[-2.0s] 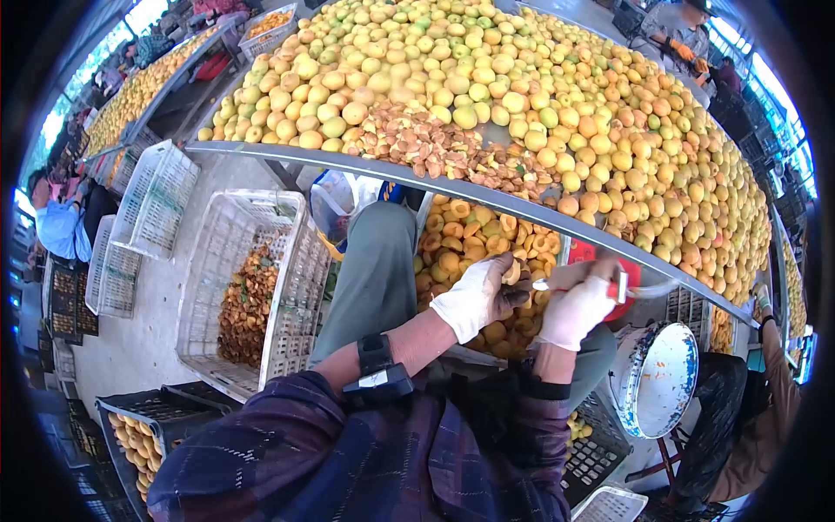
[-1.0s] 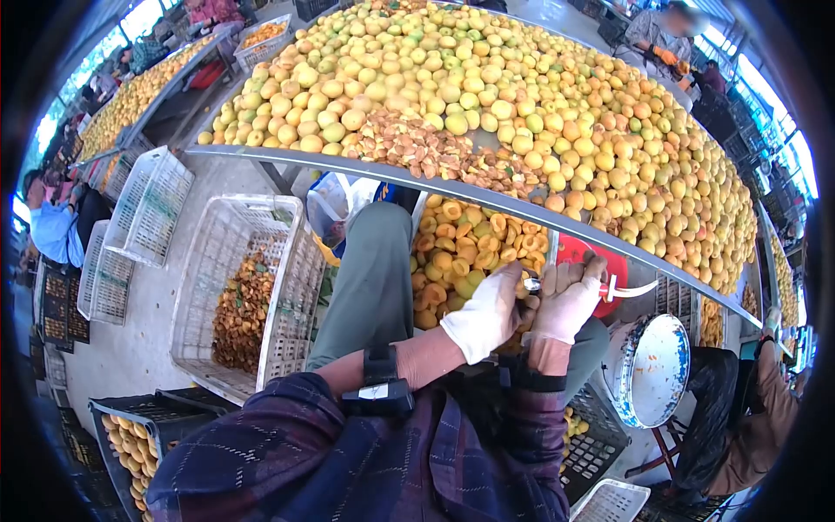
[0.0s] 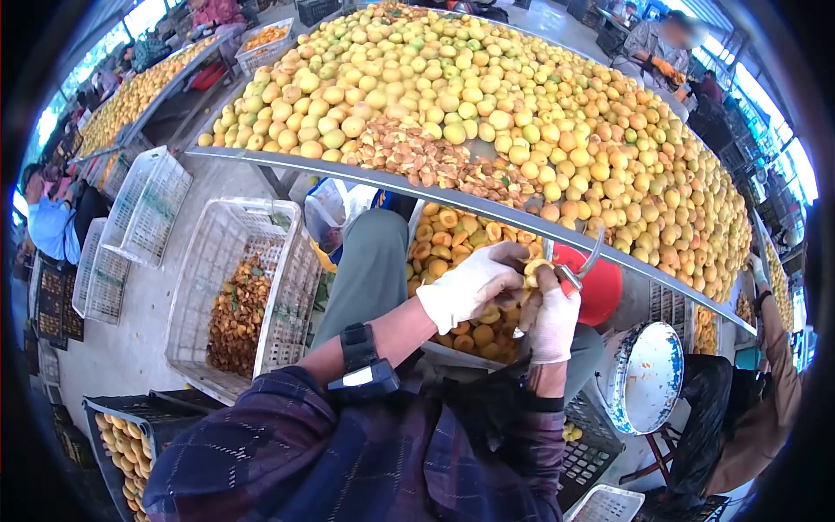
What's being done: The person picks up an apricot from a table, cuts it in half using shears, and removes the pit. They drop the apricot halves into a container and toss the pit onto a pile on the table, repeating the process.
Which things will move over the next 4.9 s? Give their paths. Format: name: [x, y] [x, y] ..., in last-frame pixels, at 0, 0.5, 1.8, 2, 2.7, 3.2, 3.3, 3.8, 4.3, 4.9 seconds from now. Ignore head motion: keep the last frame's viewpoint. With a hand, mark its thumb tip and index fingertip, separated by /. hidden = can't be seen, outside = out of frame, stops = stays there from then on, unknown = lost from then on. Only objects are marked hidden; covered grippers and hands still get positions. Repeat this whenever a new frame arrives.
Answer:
red-handled fruit shears: [569, 278] [567, 284] [582, 272] [610, 262] [607, 178] [605, 188] [596, 192] [634, 191] [700, 243] [605, 313]
left hand: [523, 282]/[532, 260] [539, 285]/[538, 275] [511, 213]/[510, 196] [534, 274]/[542, 262] [590, 360]/[601, 347] [607, 343]/[631, 318] [618, 364]/[654, 334] [598, 417]/[651, 381] [587, 430]/[618, 409] [566, 214]/[568, 209]
right hand: [538, 269]/[531, 271] [547, 273]/[539, 278] [562, 259]/[557, 264] [627, 225]/[620, 235] [608, 171]/[626, 149] [607, 196]/[617, 170] [602, 205]/[609, 179] [616, 196]/[622, 186] [729, 216]/[724, 211] [595, 295]/[591, 290]

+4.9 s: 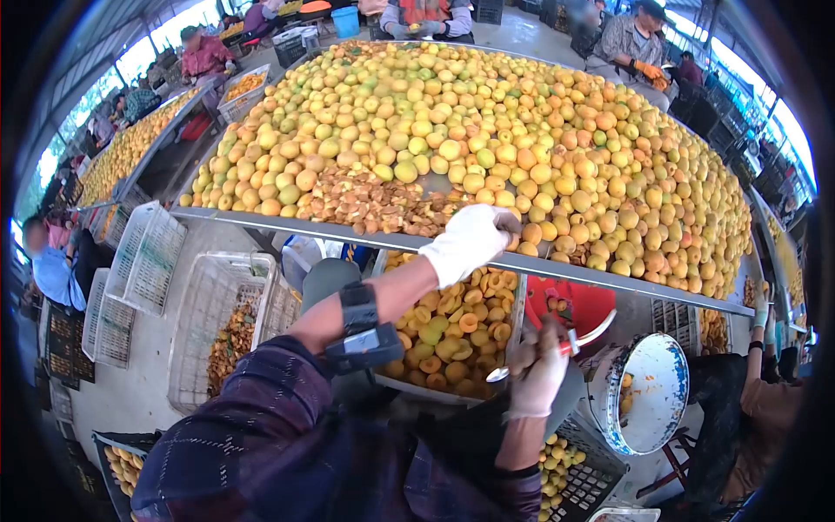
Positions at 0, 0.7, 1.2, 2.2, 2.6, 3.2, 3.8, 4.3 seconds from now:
red-handled fruit shears: [565, 346] [579, 332] [534, 343] [482, 351] [487, 350] [489, 358] [482, 376] [576, 336]
orange apricot: [526, 249] [534, 242] [506, 325] [473, 304] [478, 315] [478, 328] [470, 345] [471, 344]
left hand: [512, 243]/[516, 236] [539, 230]/[532, 232] [476, 303]/[502, 306] [446, 289]/[487, 301] [447, 301]/[496, 315] [469, 341]/[493, 323] [457, 369]/[480, 340] [463, 322]/[484, 336]
right hand: [551, 328]/[547, 323] [554, 321]/[558, 305] [515, 353]/[511, 293] [469, 356]/[483, 340] [473, 352]/[484, 336] [473, 357]/[471, 352] [469, 376]/[470, 374] [600, 321]/[553, 290]

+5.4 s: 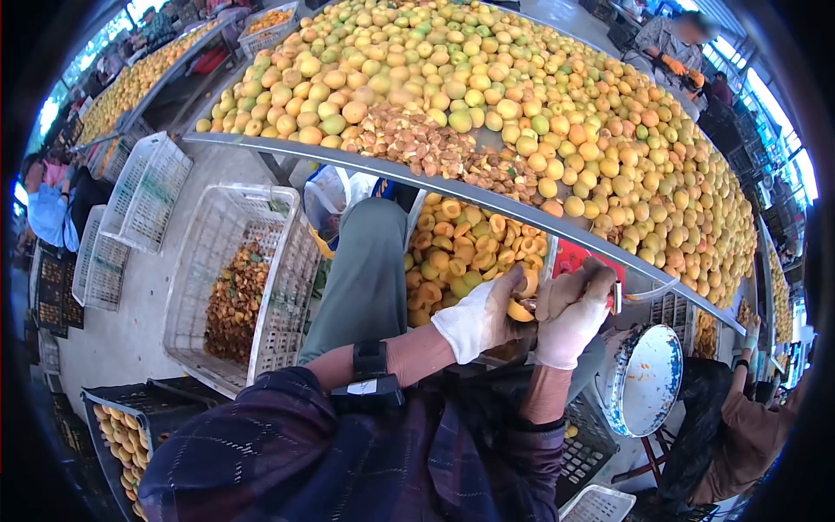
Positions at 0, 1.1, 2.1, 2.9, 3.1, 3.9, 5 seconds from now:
red-handled fruit shears: [613, 298] [612, 287] [536, 298] [522, 306] [536, 308] [601, 296] [554, 316]
orange apricot: [522, 295] [503, 273] [511, 291] hidden hidden hidden hidden
yellow apricot: [548, 188] [548, 188] [548, 188] [548, 188] [550, 188] [571, 269] [551, 282]
left hand: [517, 267]/[536, 280] [505, 257]/[513, 265] [466, 106]/[449, 115] [512, 187]/[513, 169] [545, 194]/[554, 178] [561, 272]/[571, 230] [541, 269]/[557, 272]
right hand: [608, 266]/[580, 271] [612, 261]/[592, 250] [518, 289]/[517, 292] [505, 304]/[517, 295] [519, 301]/[526, 294] [578, 280]/[569, 261] [542, 315]/[547, 304]

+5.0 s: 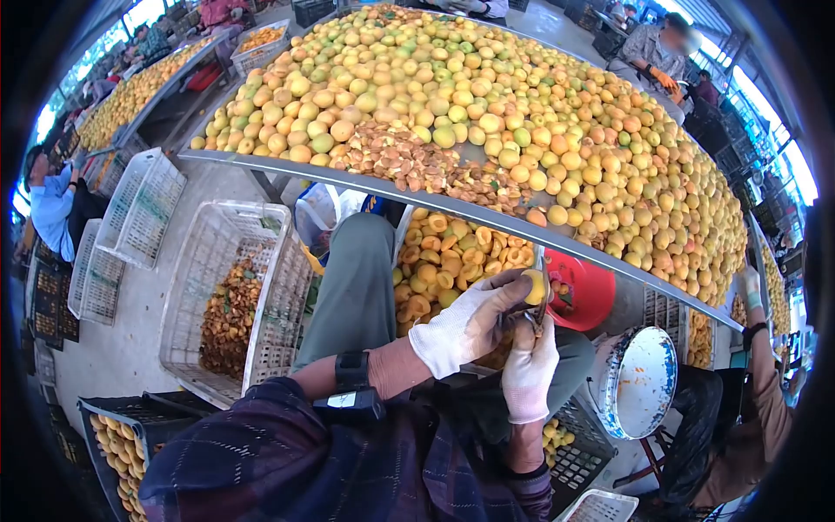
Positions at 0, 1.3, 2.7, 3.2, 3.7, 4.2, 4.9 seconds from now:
red-handled fruit shears: [536, 320] [544, 342] [610, 300] [615, 312] [604, 298] [602, 277] [595, 301]
yellow apricot: [532, 287] [541, 315] [515, 307] [516, 318] [518, 315] [511, 281] [503, 284]
left hand: [519, 274]/[537, 277] [543, 332]/[554, 316] [507, 278]/[527, 297] [515, 292]/[525, 313] [520, 299]/[529, 302] [507, 260]/[515, 271] [498, 278]/[506, 281]
right hand: [523, 319]/[529, 309] [532, 345]/[517, 339] [627, 289]/[598, 264] [624, 283]/[597, 264] [605, 278]/[578, 273] [599, 244]/[585, 237] [598, 274]/[580, 264]

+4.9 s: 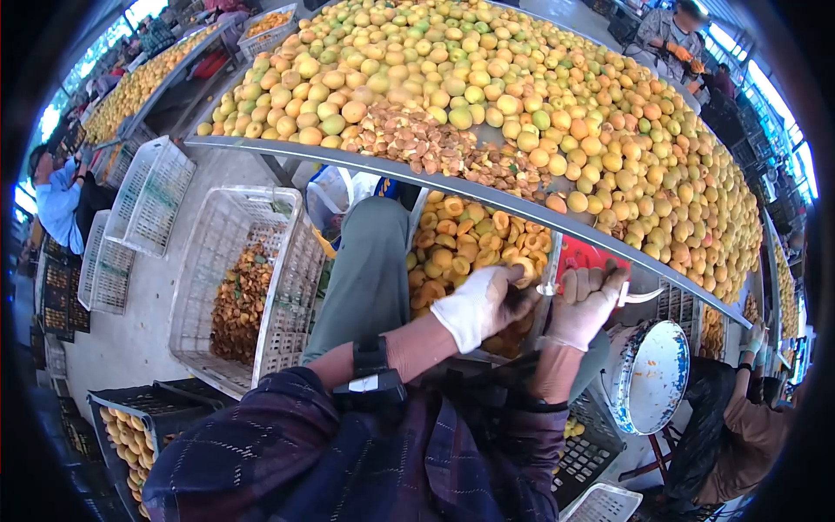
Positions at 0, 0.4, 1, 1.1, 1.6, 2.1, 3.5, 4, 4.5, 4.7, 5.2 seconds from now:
red-handled fruit shears: [616, 295] [585, 262] [602, 315] [594, 317] [564, 305] [573, 298] [564, 299] [569, 318] [569, 326] [567, 340] [566, 349]
yellow apricot: [522, 273] [547, 255] [541, 272] [540, 274] [536, 287] hidden hidden hidden hidden hidden hidden
yellow apricot: [577, 202] [577, 202] [577, 202] [577, 202] [577, 202] [580, 200] [554, 265] [561, 283] [563, 297] [553, 308] [550, 313]
left hand: [517, 267]/[525, 270] [509, 228]/[512, 215] [502, 312]/[504, 302] [503, 311]/[505, 301] [537, 292]/[540, 279] [580, 201]/[580, 191] [546, 252]/[571, 255] [560, 287]/[575, 272] [565, 307]/[579, 289] [560, 335]/[571, 310] [549, 333]/[566, 308]
right hand: [620, 267]/[602, 255] [558, 252]/[548, 256] [591, 301]/[582, 306] [577, 306]/[571, 307] [550, 300]/[541, 300] [561, 293]/[552, 283] [549, 307]/[550, 291] [553, 320]/[557, 304] [559, 326]/[547, 313] [552, 339]/[546, 332] [549, 347]/[540, 348]

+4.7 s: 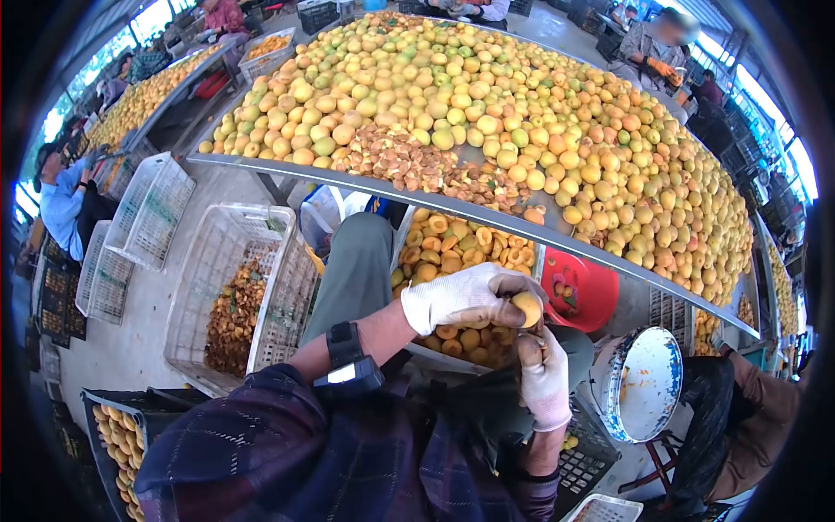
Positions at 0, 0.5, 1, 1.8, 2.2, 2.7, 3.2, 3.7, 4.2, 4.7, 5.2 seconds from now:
red-handled fruit shears: [540, 339] [540, 349] [537, 339] [534, 344] [593, 341] [611, 304] [609, 299] [578, 299] [598, 296] [579, 289] [586, 298]
yellow apricot: [526, 309] [525, 316] [523, 305] [526, 311] [522, 309] [519, 318] [513, 304] [494, 315] [504, 296] [492, 285] [503, 295]
left hand: [528, 329]/[542, 309] [519, 331]/[538, 308] [526, 323]/[543, 298] [529, 311]/[536, 309] [523, 310]/[539, 311] [517, 294]/[532, 313] [519, 295]/[532, 294] [496, 283]/[510, 292] [496, 265]/[513, 281] [489, 260]/[498, 268] [506, 278]/[515, 285]
right hand: [523, 337]/[521, 333] [522, 346]/[516, 350] [523, 334]/[513, 339] [515, 342]/[509, 341] [613, 329]/[573, 326] [618, 292]/[598, 271] [612, 275]/[586, 253] [575, 273]/[548, 277] [594, 261]/[569, 253] [571, 258]/[551, 254] [587, 264]/[585, 256]

